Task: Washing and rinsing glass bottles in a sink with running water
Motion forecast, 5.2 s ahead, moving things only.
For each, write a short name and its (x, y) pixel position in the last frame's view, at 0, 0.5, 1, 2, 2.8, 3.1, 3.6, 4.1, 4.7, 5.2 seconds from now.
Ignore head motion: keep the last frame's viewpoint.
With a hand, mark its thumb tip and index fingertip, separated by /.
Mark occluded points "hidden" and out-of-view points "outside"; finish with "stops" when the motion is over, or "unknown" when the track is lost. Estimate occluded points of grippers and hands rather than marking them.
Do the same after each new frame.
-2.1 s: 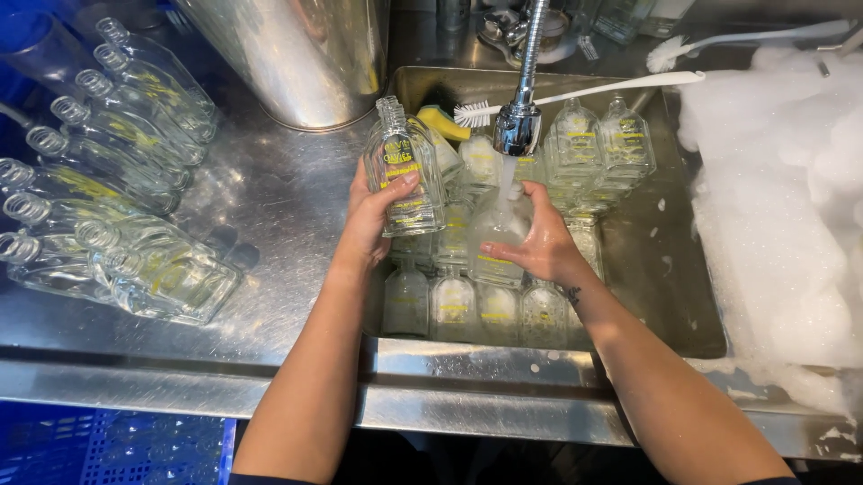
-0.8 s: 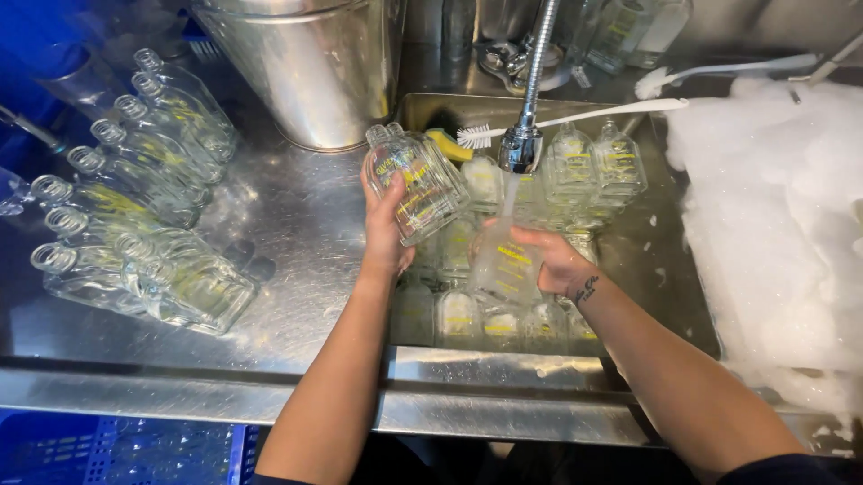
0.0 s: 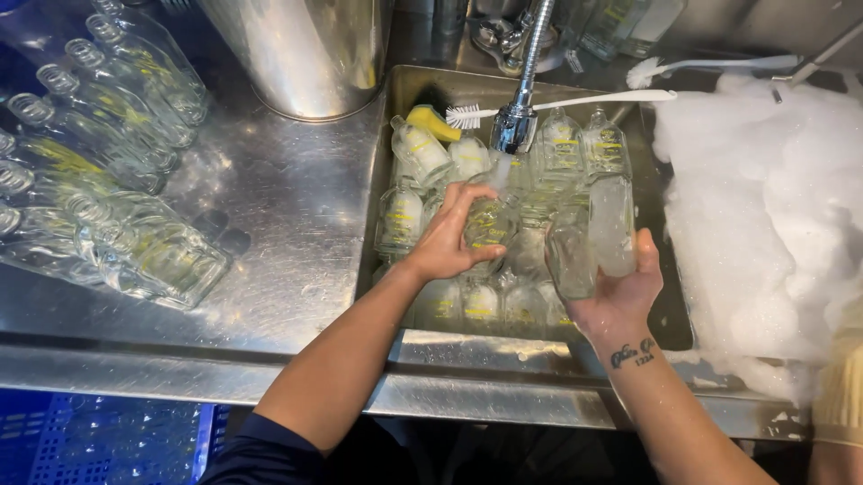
clear glass bottle with yellow print: (611, 226) (575, 252) (582, 252) (590, 242) (618, 235) (584, 243) (689, 222) (684, 204) (568, 180) (568, 182)
clear glass bottle with yellow print: (570, 253) (529, 287) (537, 277) (547, 271) (569, 267) (540, 284) (630, 252) (624, 238) (547, 215) (545, 221)
right hand: (642, 221)/(594, 211) (593, 256)/(548, 244) (619, 254)/(577, 235) (633, 247)/(584, 227) (638, 246)/(580, 225) (617, 250)/(565, 231) (703, 244)/(646, 217) (689, 225)/(631, 192) (599, 177)/(594, 193) (597, 175)/(594, 196)

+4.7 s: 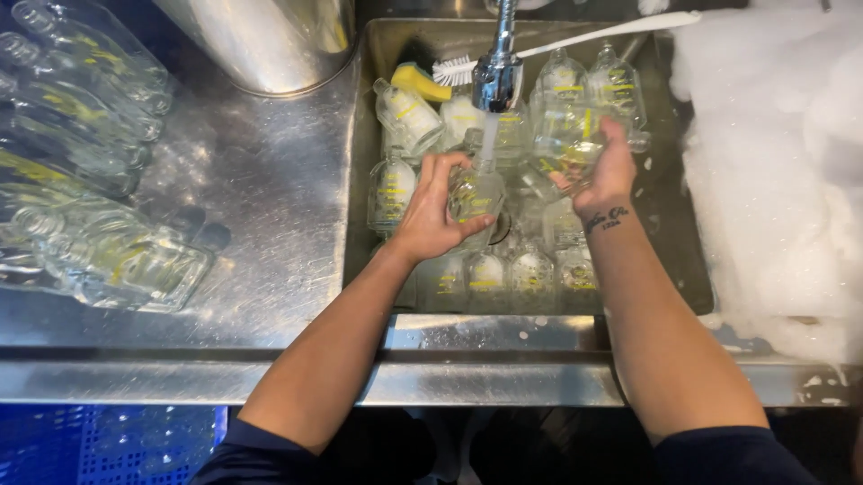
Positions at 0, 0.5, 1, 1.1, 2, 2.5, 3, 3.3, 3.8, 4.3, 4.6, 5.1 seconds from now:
clear glass bottle with yellow print: (577, 135) (578, 137) (574, 134) (574, 133) (571, 134) (569, 132) (566, 135) (551, 138) (547, 137) (550, 136) (564, 129) (665, 99)
clear glass bottle with yellow print: (556, 175) (554, 182) (554, 177) (554, 176) (553, 178) (551, 180) (546, 180) (536, 185) (536, 185) (538, 184) (547, 178) (619, 141)
clear glass bottle with yellow print: (475, 198) (479, 200) (478, 201) (477, 200) (477, 200) (478, 199) (477, 200) (477, 197) (477, 194) (479, 193) (472, 185) (512, 199)
left hand: (494, 225)/(472, 170) (494, 228)/(475, 173) (492, 227)/(476, 173) (493, 227)/(477, 174) (494, 226)/(473, 171) (495, 226)/(474, 171) (492, 228)/(474, 174) (490, 228)/(471, 173) (491, 227)/(472, 171) (491, 226)/(472, 171) (498, 204)/(474, 149) (543, 190)/(532, 148)
right hand: (611, 128)/(609, 146) (610, 126)/(608, 150) (608, 116)/(601, 133) (607, 116)/(601, 134) (607, 118)/(601, 134) (603, 117)/(597, 134) (594, 114)/(587, 135) (580, 115)/(573, 135) (574, 110)/(582, 128) (576, 110)/(586, 128) (600, 105)/(606, 125) (724, 90)/(701, 107)

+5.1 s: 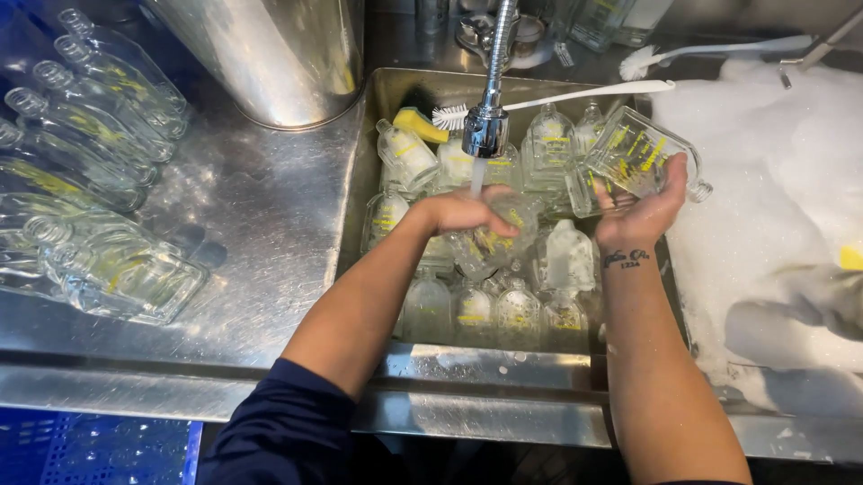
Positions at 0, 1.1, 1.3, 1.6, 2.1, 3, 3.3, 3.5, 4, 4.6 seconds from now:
clear glass bottle with yellow print: (636, 154) (383, 187) (377, 190) (378, 183) (384, 185) (405, 189) (383, 176) (382, 177) hidden hidden
clear glass bottle with yellow print: (596, 189) (474, 246) (460, 246) (456, 246) (460, 246) (459, 251) (463, 249) stops
clear glass bottle with yellow print: (494, 236) (426, 196) (423, 203) (426, 197) (432, 198) (461, 201) (433, 191) (436, 190) (438, 194) (429, 196)
left hand: (522, 229)/(515, 190) (402, 218)/(469, 186) (400, 215)/(470, 194) (395, 214)/(466, 188) (401, 212)/(471, 189) (423, 221)/(507, 196) (397, 204)/(476, 185) (394, 203)/(473, 185) (401, 208)/(477, 187) (399, 201)/(439, 182)
right hand: (687, 150)/(670, 163) (464, 276)/(474, 201) (453, 274)/(478, 190) (450, 272)/(457, 204) (456, 271)/(466, 219) (449, 273)/(450, 242) (458, 272)/(458, 211) (454, 274)/(461, 218) (453, 268)/(459, 208) (446, 267)/(452, 210)

